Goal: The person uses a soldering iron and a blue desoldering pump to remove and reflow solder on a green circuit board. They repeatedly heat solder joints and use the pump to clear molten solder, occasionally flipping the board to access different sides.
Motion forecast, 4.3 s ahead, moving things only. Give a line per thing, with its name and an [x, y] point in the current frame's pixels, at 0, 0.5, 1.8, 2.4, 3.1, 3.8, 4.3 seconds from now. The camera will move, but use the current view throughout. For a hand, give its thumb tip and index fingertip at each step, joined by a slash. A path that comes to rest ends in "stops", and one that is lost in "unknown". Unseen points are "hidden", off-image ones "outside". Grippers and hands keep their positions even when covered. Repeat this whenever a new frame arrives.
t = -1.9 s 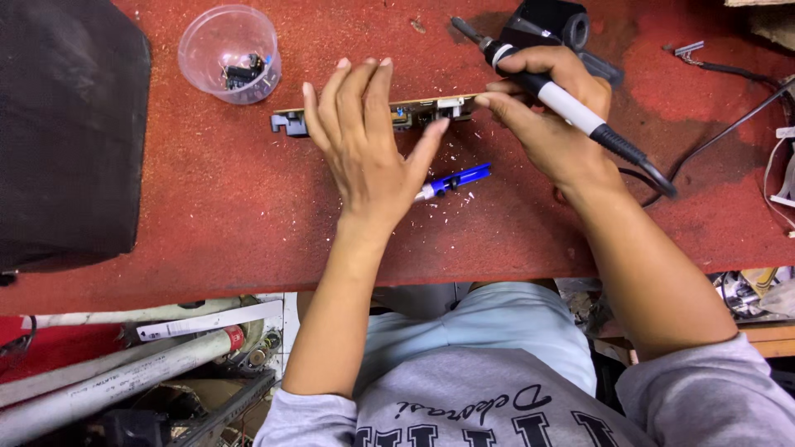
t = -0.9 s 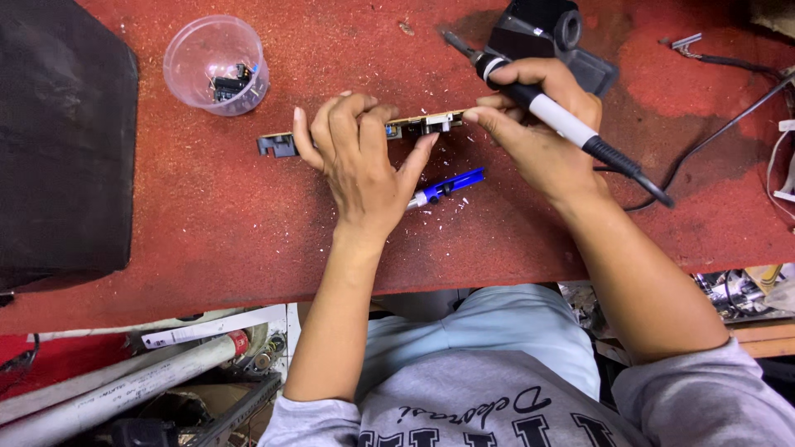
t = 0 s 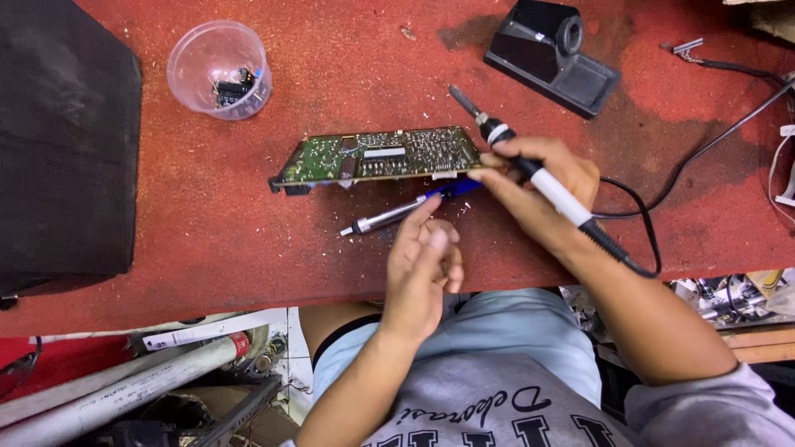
green circuit board: [379, 158] [388, 172] [394, 176] [393, 178] [380, 172] [368, 122] [368, 115]
black and white soldering iron: [542, 179] [531, 215] [587, 131] [594, 137] [532, 217] [553, 138] [556, 131]
left hand: [442, 234]/[439, 200] [419, 207]/[429, 220] [428, 220]/[443, 233] [427, 220]/[439, 243] [433, 215]/[432, 214] [424, 149]/[417, 148] [424, 137]/[422, 131]
right hand: [476, 169]/[501, 143] [482, 203]/[497, 181] [538, 122]/[539, 131] [545, 126]/[549, 138] [468, 199]/[489, 177] [481, 129]/[517, 100] [481, 120]/[518, 89]

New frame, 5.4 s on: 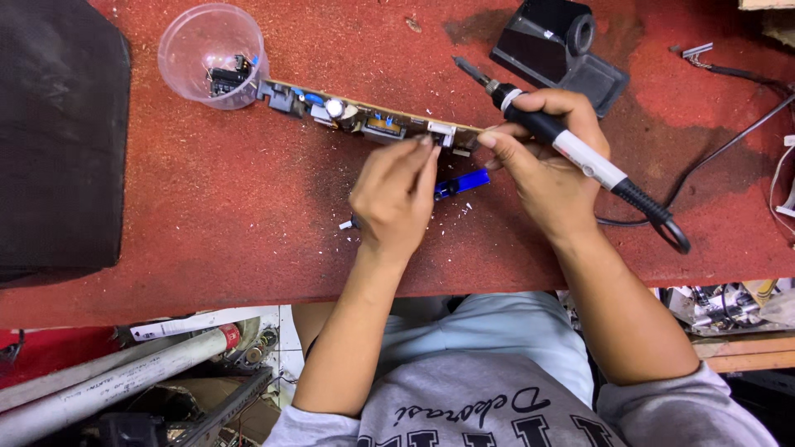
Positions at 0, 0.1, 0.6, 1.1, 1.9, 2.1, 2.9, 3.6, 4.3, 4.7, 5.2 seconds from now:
green circuit board: [371, 120] [371, 118] [369, 118] [369, 123] [368, 124] [366, 130] [386, 151] [394, 145] stops
black and white soldering iron: [563, 142] [563, 140] [553, 147] [556, 153] [557, 150] [556, 163] [527, 184] [562, 153] [573, 81] [568, 82] [562, 93]
blue and silver desoldering pump: [436, 191] [436, 191] [436, 191] [436, 191] [436, 191] [436, 191] [436, 191] [439, 218] [260, 77] [276, 74] [313, 71]
left hand: [435, 148]/[431, 147] [428, 145]/[422, 137] [426, 152]/[417, 145] [425, 151]/[423, 148] [426, 154]/[424, 151] [413, 163]/[418, 157] [408, 201]/[431, 199] [424, 221]/[423, 216] [204, 78]/[270, 52] [212, 75]/[285, 75] [253, 66]/[329, 58]
right hand: [484, 130]/[522, 101] [486, 126]/[524, 97] [477, 135]/[514, 107] [479, 144]/[516, 113] [482, 141]/[516, 107] [480, 156]/[515, 121] [477, 181]/[491, 148] [506, 145]/[515, 124] [557, 68]/[538, 86] [539, 79]/[536, 92] [524, 95]/[529, 98]

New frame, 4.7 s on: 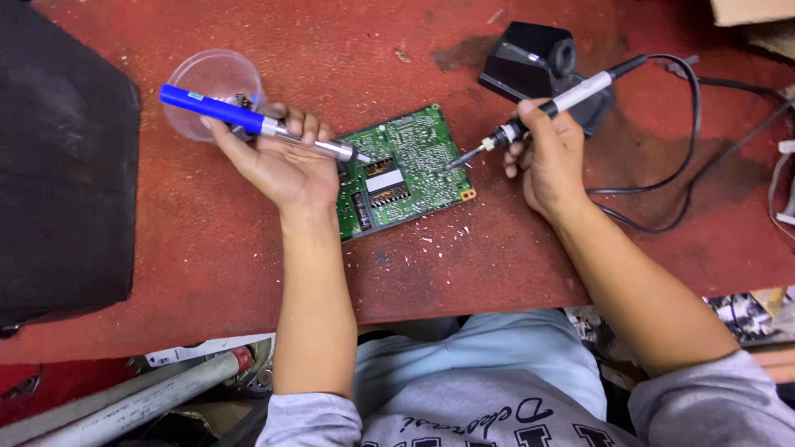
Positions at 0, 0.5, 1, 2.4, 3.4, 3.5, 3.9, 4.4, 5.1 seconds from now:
black and white soldering iron: [553, 107] [548, 117] [542, 122] [539, 122] [540, 121] [542, 120] [545, 116] [544, 122] [542, 125]
blue and silver desoldering pump: [267, 125] [301, 120] [324, 117] [330, 123] [335, 122] [337, 124] [347, 112] [334, 116] [330, 116]
left hand: [211, 123]/[279, 118] [249, 113]/[320, 100] [277, 102]/[345, 99] [283, 109]/[346, 114] [283, 100]/[354, 107] [289, 100]/[356, 105] [316, 99]/[364, 81] [289, 102]/[354, 86] [284, 104]/[348, 88]
right hand: [525, 104]/[523, 117] [511, 120]/[516, 122] [504, 125]/[510, 126] [500, 126]/[507, 129] [500, 125]/[506, 129] [503, 122]/[509, 124] [509, 116]/[515, 118] [504, 123]/[510, 124] [499, 127]/[508, 130]

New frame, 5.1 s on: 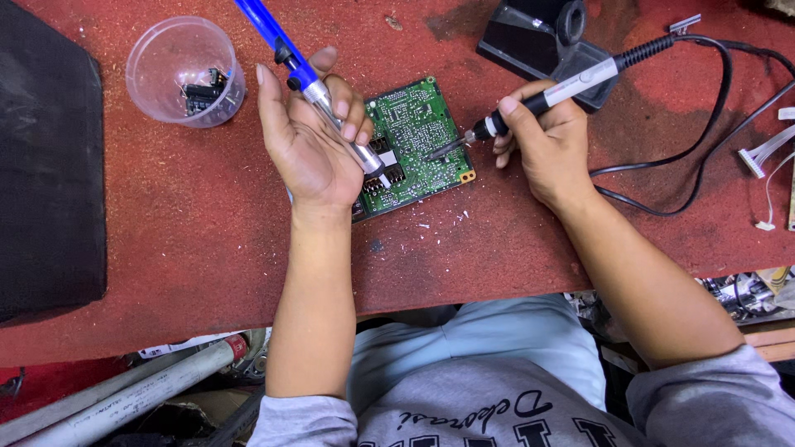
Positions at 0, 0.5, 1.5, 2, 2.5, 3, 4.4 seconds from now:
black and white soldering iron: [549, 97] [551, 101] [553, 110] [554, 109] [554, 109] [552, 110] [562, 110]
blue and silver desoldering pump: [314, 91] [315, 91] [307, 95] [307, 100] [321, 100] [337, 100] [378, 94]
left hand: [260, 76]/[333, 57] [259, 75]/[334, 58] [247, 86]/[320, 76] [233, 94]/[322, 96] [262, 85]/[343, 96] [289, 86]/[360, 91] [393, 104]/[407, 78]
right hand: [503, 100]/[511, 104] [505, 106]/[512, 110] [503, 114]/[512, 116] [504, 113]/[512, 116] [503, 113]/[512, 116] [500, 114]/[509, 116] [504, 119]/[512, 117]

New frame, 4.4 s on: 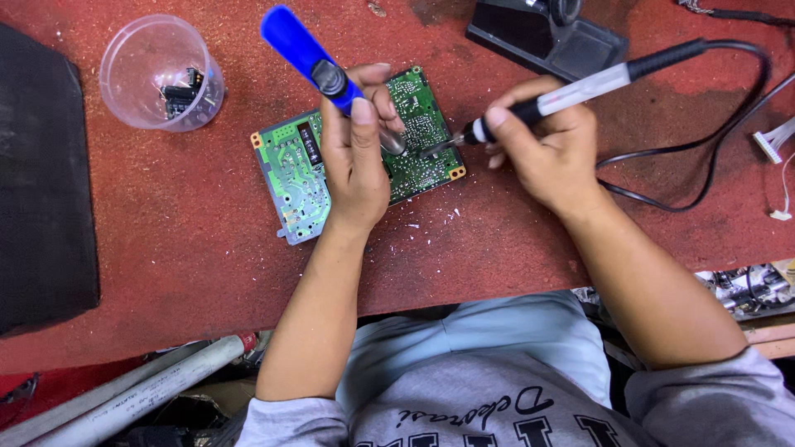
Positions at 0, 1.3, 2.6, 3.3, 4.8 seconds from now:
black and white soldering iron: [553, 101] [548, 107] [583, 91] [548, 105] [549, 107]
blue and silver desoldering pump: [347, 96] [345, 95] [366, 102] [278, 88] [284, 98]
left hand: [361, 107]/[379, 75] [357, 103]/[379, 73] [381, 110]/[399, 84] [252, 84]/[297, 52] [227, 106]/[316, 78]
right hand: [491, 112]/[499, 110] [485, 118]/[491, 115] [516, 93]/[529, 93] [486, 116]/[495, 113] [489, 117]/[497, 113]

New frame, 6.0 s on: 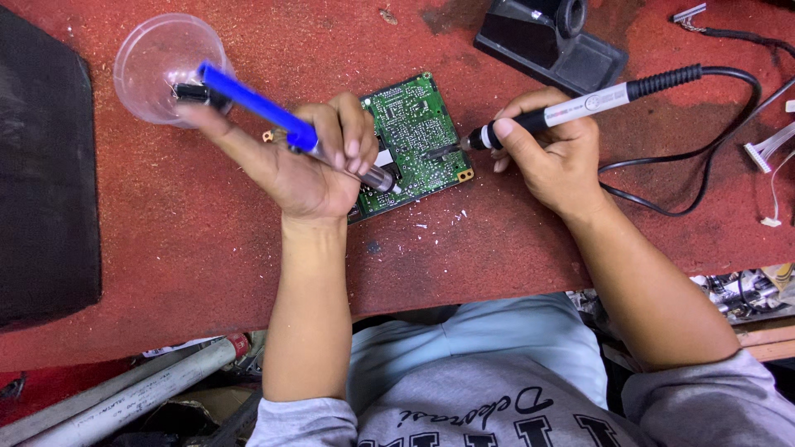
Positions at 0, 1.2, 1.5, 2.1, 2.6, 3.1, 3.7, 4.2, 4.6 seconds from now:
black and white soldering iron: [558, 113] [556, 115] [556, 115] [556, 117] [556, 118] [556, 115] [555, 116] [556, 116] [583, 103]
blue and silver desoldering pump: [311, 140] [290, 115] [291, 105] [319, 102] [329, 101] [331, 101] [342, 102] [347, 101] [365, 97]
left hand: [194, 128]/[331, 167] [231, 87]/[278, 73] [227, 89]/[269, 51] [271, 94]/[316, 46] [291, 92]/[325, 47] [295, 93]/[327, 48] [308, 94]/[339, 50] [315, 93]/[345, 52] [367, 99]/[373, 57]
right hand: [499, 122]/[505, 119] [498, 124]/[505, 119] [499, 124]/[505, 120] [496, 125]/[504, 120] [497, 125]/[505, 121] [496, 124]/[504, 119] [495, 126]/[502, 122] [496, 125]/[503, 121] [523, 105]/[531, 106]

